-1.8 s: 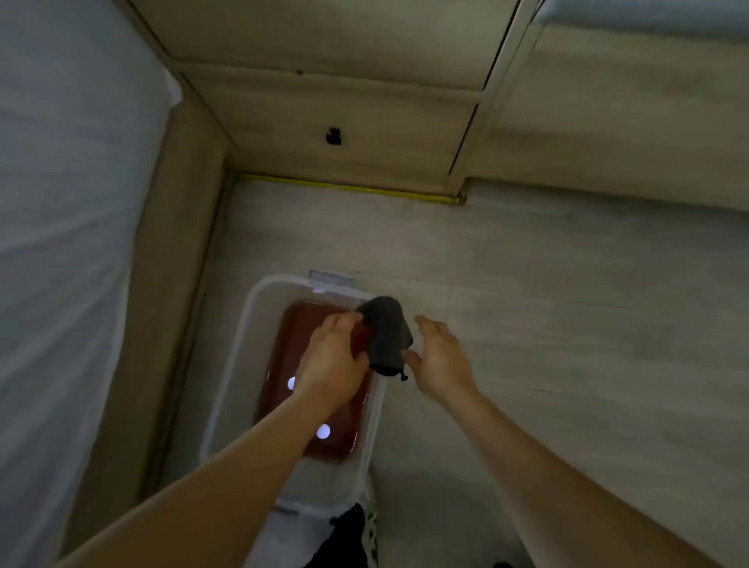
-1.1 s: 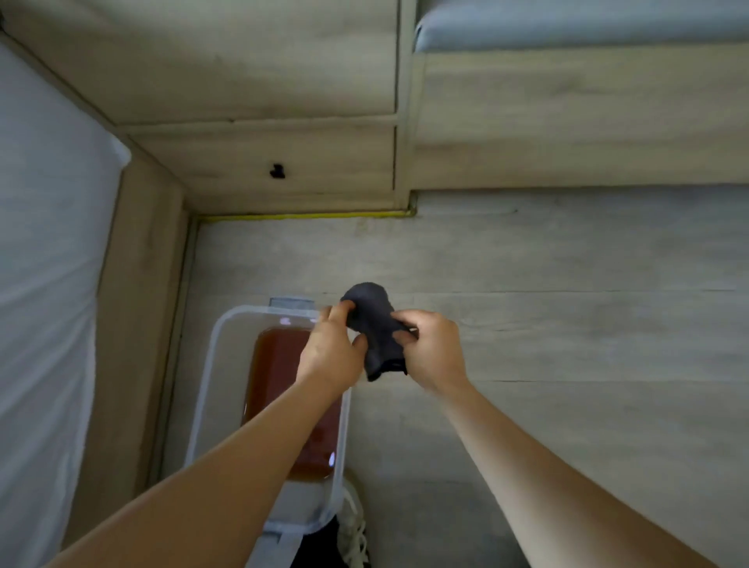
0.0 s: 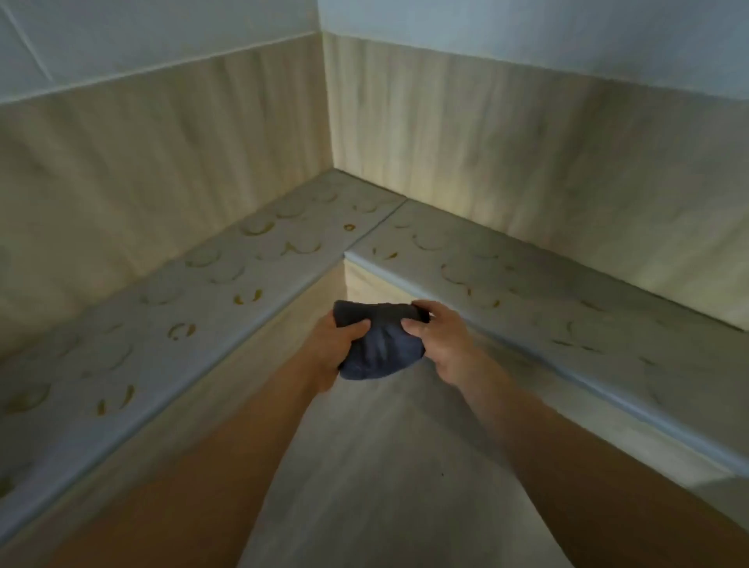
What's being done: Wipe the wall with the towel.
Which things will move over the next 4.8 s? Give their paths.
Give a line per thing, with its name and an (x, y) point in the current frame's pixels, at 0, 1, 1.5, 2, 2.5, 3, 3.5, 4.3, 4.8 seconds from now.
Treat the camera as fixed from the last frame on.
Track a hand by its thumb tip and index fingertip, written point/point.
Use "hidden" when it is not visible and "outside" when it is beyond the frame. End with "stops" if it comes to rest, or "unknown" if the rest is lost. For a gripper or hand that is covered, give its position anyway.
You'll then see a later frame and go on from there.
dark gray towel: (380, 340) (733, 208) outside outside outside outside outside (747, 171) (733, 182)
left hand: (362, 321)/(358, 318) outside/(735, 186) outside outside outside (736, 165)/outside (701, 163)/(710, 134) (663, 171)/(678, 145) (663, 172)/(677, 147)
right hand: (399, 324)/(405, 309) (743, 220)/outside outside outside outside outside (748, 167)/outside (731, 181)/(740, 154) (713, 195)/(722, 170)

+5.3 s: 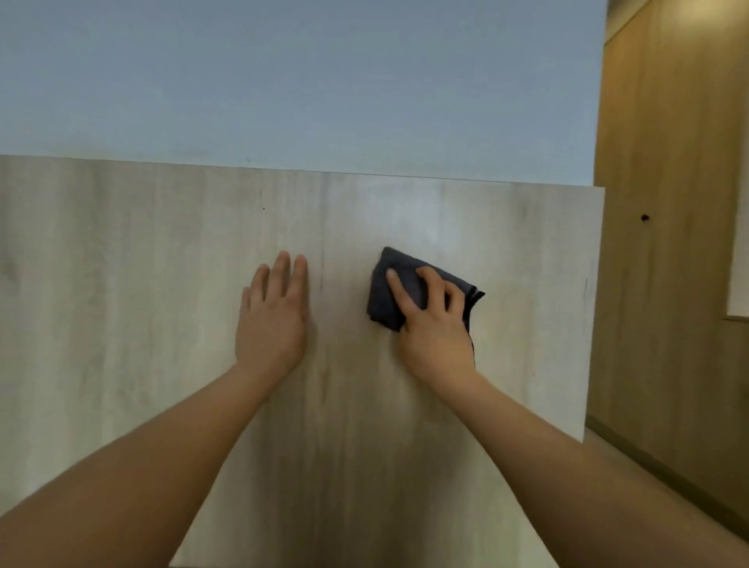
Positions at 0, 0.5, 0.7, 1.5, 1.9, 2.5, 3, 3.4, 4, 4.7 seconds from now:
dark gray towel: (418, 292) (511, 347) (566, 289) (510, 360) (460, 312) (466, 318) (344, 295) (297, 325) (277, 255) (340, 347)
left hand: (294, 297)/(292, 250) (424, 329)/(435, 279) (417, 339)/(436, 282) (423, 337)/(436, 282) (335, 335)/(340, 283) (296, 363)/(298, 306) (246, 345)/(249, 290) (235, 338)/(235, 288) (210, 312)/(210, 262) (260, 367)/(264, 315)
right hand: (408, 316)/(396, 263) (506, 369)/(488, 314) (566, 314)/(560, 257) (511, 390)/(509, 338) (446, 335)/(463, 288) (459, 341)/(480, 295) (343, 322)/(341, 274) (303, 358)/(278, 308) (284, 271)/(251, 233) (336, 375)/(337, 328)

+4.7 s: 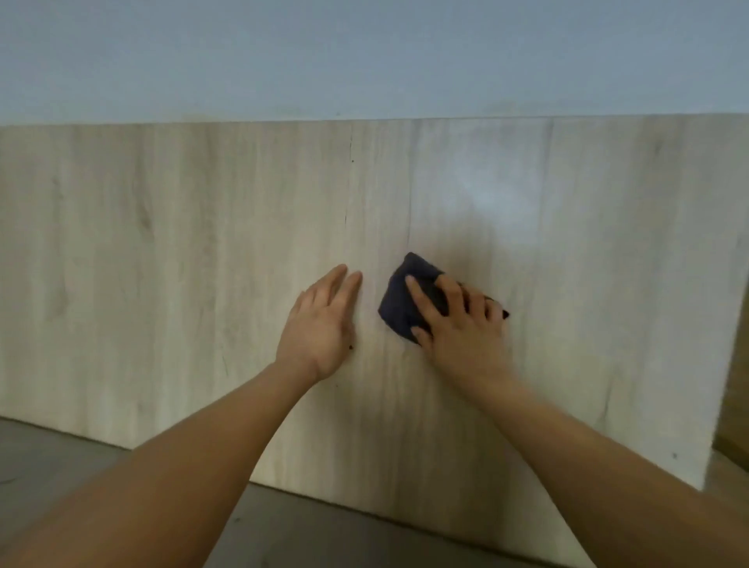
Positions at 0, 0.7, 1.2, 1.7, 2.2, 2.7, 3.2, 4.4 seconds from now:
dark gray towel: (424, 302) (607, 347) (664, 389) (655, 425) (487, 375) (399, 352) (361, 340) (495, 449)
left hand: (346, 316)/(351, 266) (464, 379)/(479, 324) (528, 418)/(541, 356) (526, 423)/(540, 359) (403, 391)/(413, 343) (340, 378)/(342, 332) (319, 383)/(320, 337) (417, 463)/(442, 416)
right hand: (419, 330)/(421, 283) (584, 361)/(623, 320) (643, 407)/(669, 362) (651, 443)/(671, 400) (480, 405)/(499, 356) (384, 378)/(400, 333) (358, 369)/(347, 326) (495, 481)/(484, 430)

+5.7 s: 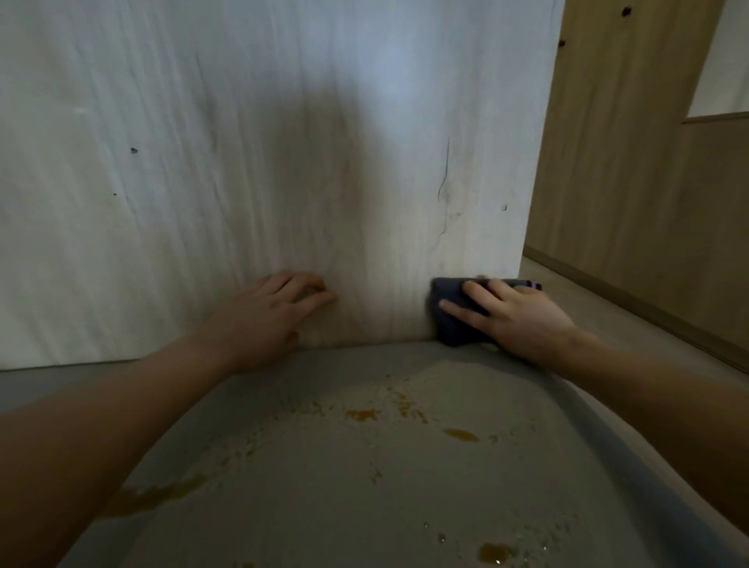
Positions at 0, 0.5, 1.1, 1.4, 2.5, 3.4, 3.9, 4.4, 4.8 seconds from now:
dark gray towel: (472, 309) (440, 311) (358, 270) (307, 294) (190, 218) (258, 323) (352, 315) (268, 261) (110, 1)
left hand: (285, 347)/(324, 296) (249, 352)/(286, 300) (217, 337)/(252, 279) (205, 331)/(234, 270) (106, 305)/(121, 235) (142, 337)/(173, 283) (238, 328)/(270, 271) (186, 297)/(210, 227) outside
right hand: (491, 330)/(450, 297) (468, 320)/(413, 297) (383, 298)/(336, 247) (330, 303)/(271, 274) (221, 254)/(165, 209) (283, 350)/(233, 343) (369, 332)/(317, 305) (290, 286)/(239, 246) (141, 41)/outside

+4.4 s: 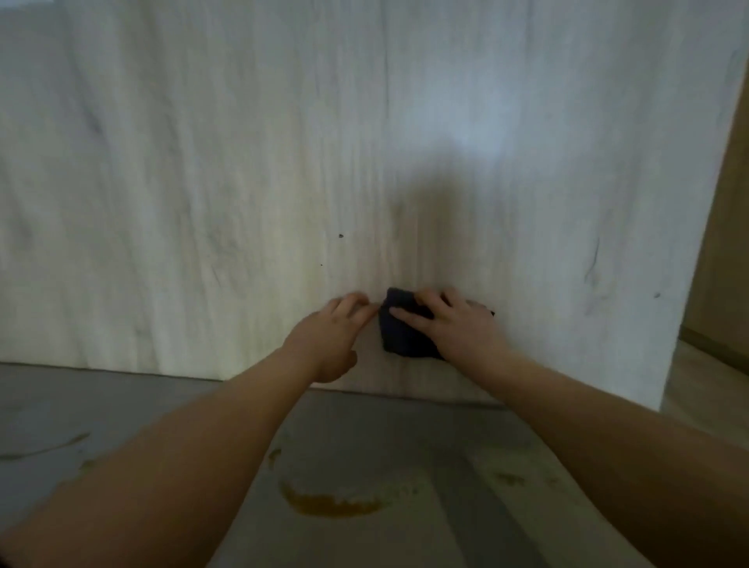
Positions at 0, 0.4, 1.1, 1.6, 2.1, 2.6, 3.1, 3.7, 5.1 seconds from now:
dark gray towel: (419, 323) (348, 145) (244, 70) (194, 28) (198, 35) (167, 49) (209, 98) (228, 88) (229, 210)
left hand: (357, 346)/(380, 293) (245, 198)/(255, 139) (238, 185)/(237, 123) (173, 128)/(164, 66) (153, 80)/(155, 58) (142, 41)/(116, 35) (216, 123)/(218, 95) (256, 105)/(247, 55) (247, 235)/(250, 193)
right hand: (435, 346)/(398, 309) (361, 168)/(344, 99) (254, 98)/(230, 32) (197, 53)/outside (213, 61)/outside (189, 60)/(189, 5) (282, 85)/(269, 50) (329, 123)/(323, 73) (361, 246)/(357, 204)

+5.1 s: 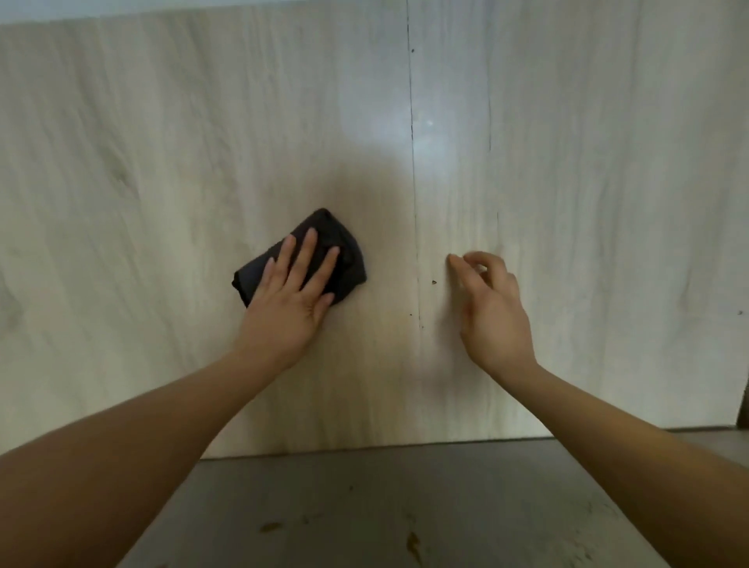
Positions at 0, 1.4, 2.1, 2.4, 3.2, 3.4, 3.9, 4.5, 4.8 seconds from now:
dark gray towel: (304, 265) (424, 410) (339, 420) (362, 416) (285, 108) (251, 72) (118, 78) (202, 149) (273, 231)
left hand: (328, 291)/(327, 244) (420, 433)/(469, 431) (311, 430)/(374, 426) (349, 434)/(396, 428) (309, 137)/(309, 70) (283, 99)/(272, 21) (164, 77)/(101, 18) (246, 142)/(187, 97) (304, 253)/(278, 197)
right hand: (467, 294)/(456, 249) (495, 409)/(464, 374) (455, 402)/(421, 370) (431, 384)/(395, 350) (379, 173)/(358, 121) (344, 150)/(329, 85) (334, 152)/(329, 78) (332, 166)/(334, 93) (361, 239)/(353, 183)

